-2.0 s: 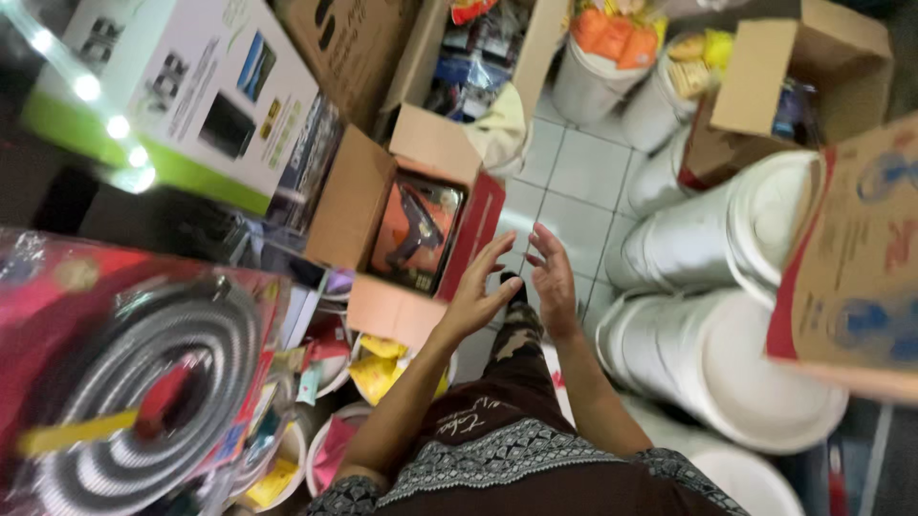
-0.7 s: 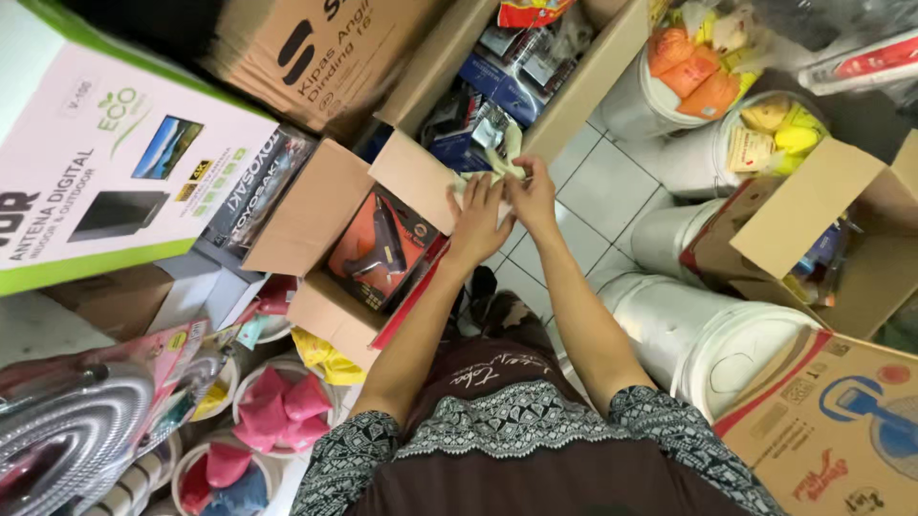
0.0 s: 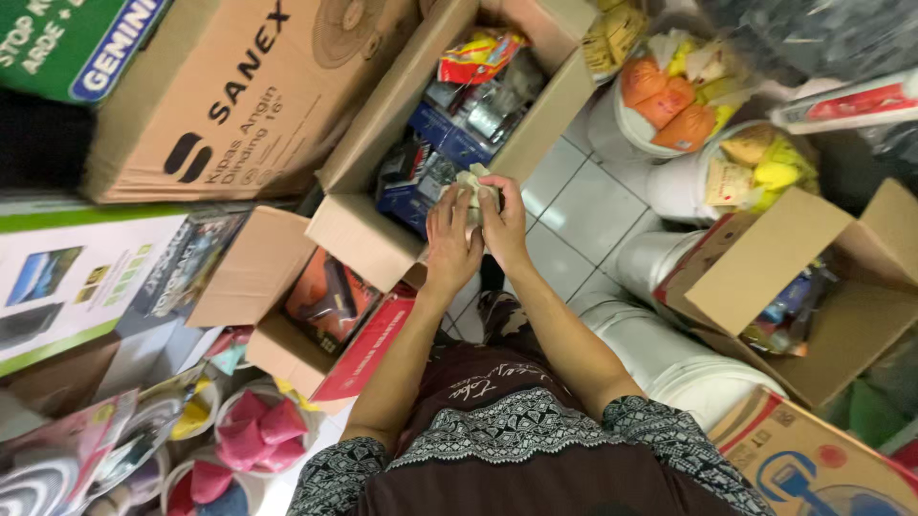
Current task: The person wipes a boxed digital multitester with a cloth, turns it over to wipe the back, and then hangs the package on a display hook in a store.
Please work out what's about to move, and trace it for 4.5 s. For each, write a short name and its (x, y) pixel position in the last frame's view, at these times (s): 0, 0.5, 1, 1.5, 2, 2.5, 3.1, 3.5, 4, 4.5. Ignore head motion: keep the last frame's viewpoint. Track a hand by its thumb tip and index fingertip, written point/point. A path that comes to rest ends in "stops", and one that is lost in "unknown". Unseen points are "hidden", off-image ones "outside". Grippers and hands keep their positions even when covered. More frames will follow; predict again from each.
pale yellow-green cloth: (475, 195) (500, 168) (498, 158) (473, 154) (456, 114) (474, 102) (383, 133) (376, 160) (371, 146) (365, 132)
multitester in blue blister pack: (423, 179) (423, 179) (423, 179) (423, 179) (423, 179) (423, 179) (387, 180) (385, 166) (385, 168) (375, 145)
left hand: (476, 229)/(467, 189) (504, 203)/(506, 165) (502, 173)/(495, 139) (472, 159)/(471, 138) (459, 134)/(457, 117) (402, 143)/(391, 138) (363, 178)/(344, 154) (377, 178)/(332, 146) (369, 173)/(335, 142) (355, 170)/(311, 116)
right hand: (483, 191)/(482, 183) (528, 163)/(526, 156) (507, 154)/(505, 137) (502, 147)/(501, 136) (484, 128)/(478, 115) (491, 100)/(494, 88) (392, 130)/(400, 112) (379, 161)/(372, 132) (391, 172)/(380, 141) (376, 103)/(373, 101)

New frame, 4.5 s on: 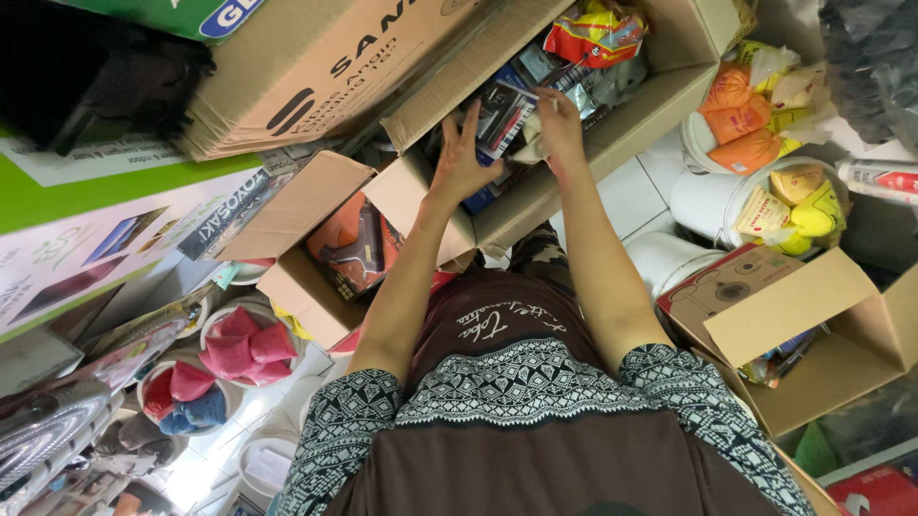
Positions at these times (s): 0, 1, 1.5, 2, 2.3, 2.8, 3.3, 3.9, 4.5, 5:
pale yellow-green cloth: (532, 132) (566, 162) (680, 217) (791, 243) outside outside outside outside (913, 196) outside
multitester in blue blister pack: (499, 126) (523, 98) (623, 138) (730, 112) (828, 134) (832, 174) (910, 120) (824, 121) (785, 139) (813, 72)
left hand: (500, 165)/(474, 98) (491, 129)/(489, 110) (621, 147)/(624, 117) (811, 201)/(844, 157) (905, 234)/(901, 197) outside outside (914, 223)/outside (863, 210)/(899, 158) outside
right hand: (539, 96)/(532, 88) (605, 124)/(587, 99) (740, 159)/(719, 132) (870, 208)/(845, 174) outside outside outside outside (907, 220)/outside (910, 231)/outside

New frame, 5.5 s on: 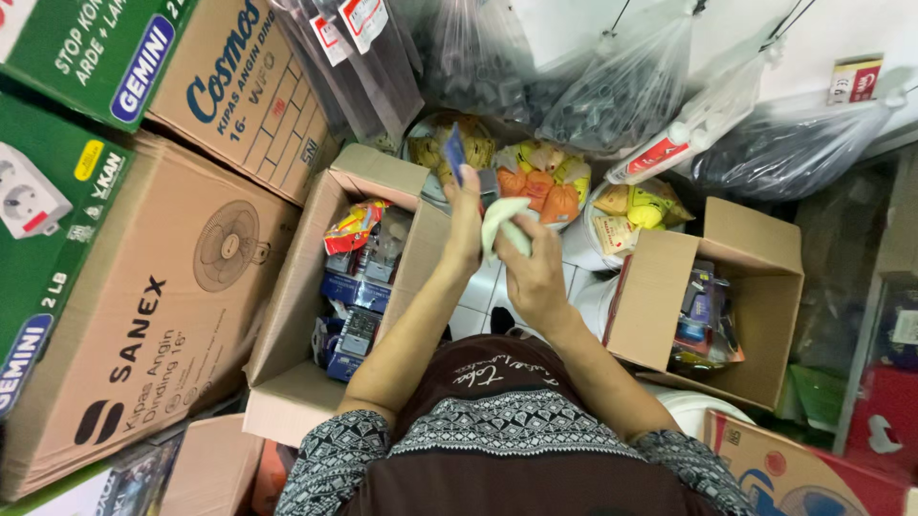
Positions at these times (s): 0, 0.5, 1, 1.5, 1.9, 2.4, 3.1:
pale yellow-green cloth: (502, 225) (530, 198) (543, 190) (615, 116) outside outside outside
multitester in blue blister pack: (466, 172) (466, 173) (456, 162) (559, 2) outside outside outside
left hand: (460, 171)/(472, 173) (445, 188)/(480, 158) (426, 195)/(467, 122) outside outside outside outside
right hand: (508, 256)/(494, 232) (525, 240)/(531, 207) (529, 232)/(546, 196) (632, 98)/(633, 44) outside outside outside

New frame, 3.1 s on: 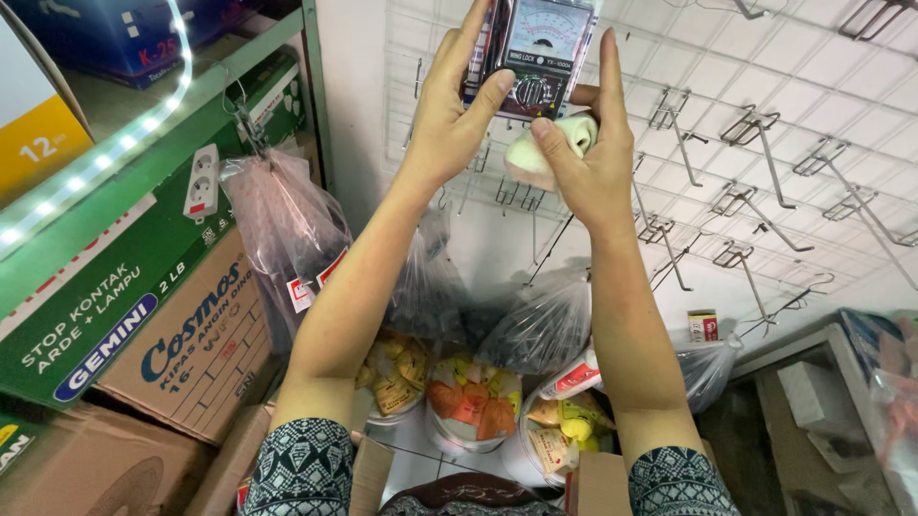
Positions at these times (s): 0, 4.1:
pale yellow-green cloth: (545, 151) (500, 32)
multitester in blue blister pack: (538, 40) outside
left hand: (509, 76)/(482, 1) outside
right hand: (535, 125)/(612, 37) outside

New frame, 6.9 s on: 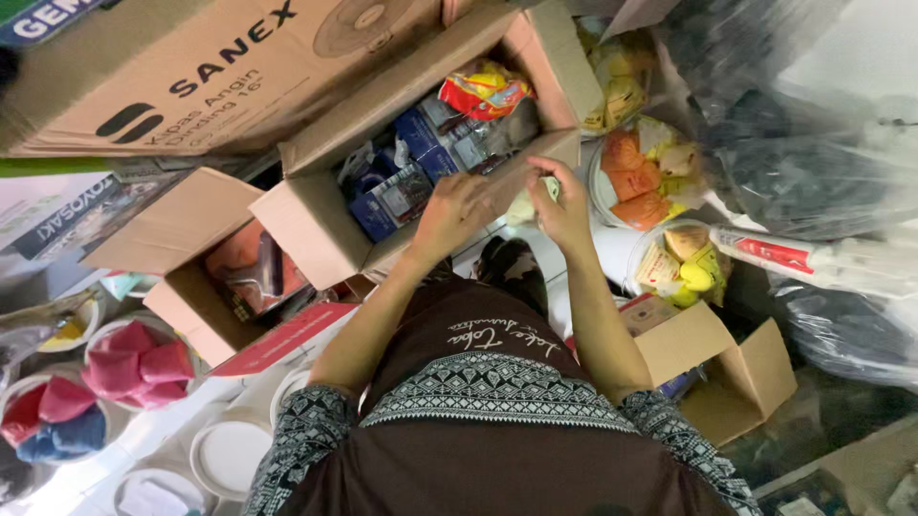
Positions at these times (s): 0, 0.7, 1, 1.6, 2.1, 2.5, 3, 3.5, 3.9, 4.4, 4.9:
pale yellow-green cloth: (528, 202) (497, 156) (495, 149) (537, 161) (462, 143) (475, 156) (495, 150) (491, 175) (509, 193) (482, 203) (534, 207)
multitester in blue blister pack: (393, 199) (397, 176) (394, 166) (395, 169) (430, 163) (436, 132) (476, 105) (497, 106) (504, 113) (499, 102) (488, 104)
left hand: (487, 204)/(484, 180) (456, 178)/(444, 149) (452, 173)/(443, 143) (436, 181)/(429, 137) (444, 179)/(427, 145) (446, 132)/(423, 107) (455, 124)/(456, 114) (457, 111)/(467, 106) (466, 96)/(479, 97) (474, 115)/(479, 110) (441, 76)/(526, 97)
right hand: (532, 180)/(531, 162) (498, 140)/(499, 123) (496, 134)/(496, 119) (486, 142)/(479, 124) (457, 142)/(454, 113) (468, 135)/(478, 104) (488, 127)/(500, 113) (518, 144)/(518, 132) (526, 161)/(528, 142) (505, 165)/(496, 148) (584, 177)/(561, 173)

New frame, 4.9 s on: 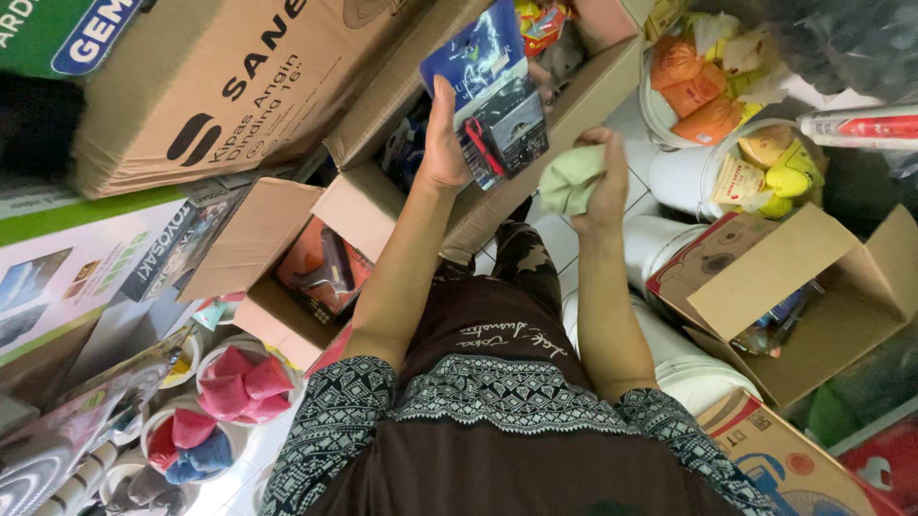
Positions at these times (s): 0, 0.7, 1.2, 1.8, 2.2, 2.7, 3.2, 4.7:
pale yellow-green cloth: (569, 179) (557, 141) (603, 145) (623, 174) (702, 188) (742, 244) (759, 227) outside
multitester in blue blister pack: (485, 96) (528, 126) (569, 116) (568, 98) (638, 96) (702, 136) (697, 164) (727, 182)
left hand: (429, 75)/(530, 67) (512, 112)/(542, 96) (563, 114)/(596, 95) (537, 82)/(602, 82) (625, 83)/(667, 65) (676, 71)/(770, 79) (691, 92)/(724, 95) (703, 226)/(725, 143)
right hand: (621, 132)/(592, 134) (574, 147)/(559, 137) (610, 150)/(605, 131) (610, 194)/(624, 164) (685, 222)/(716, 188) (756, 253)/(775, 226) (794, 213)/(802, 193) outside

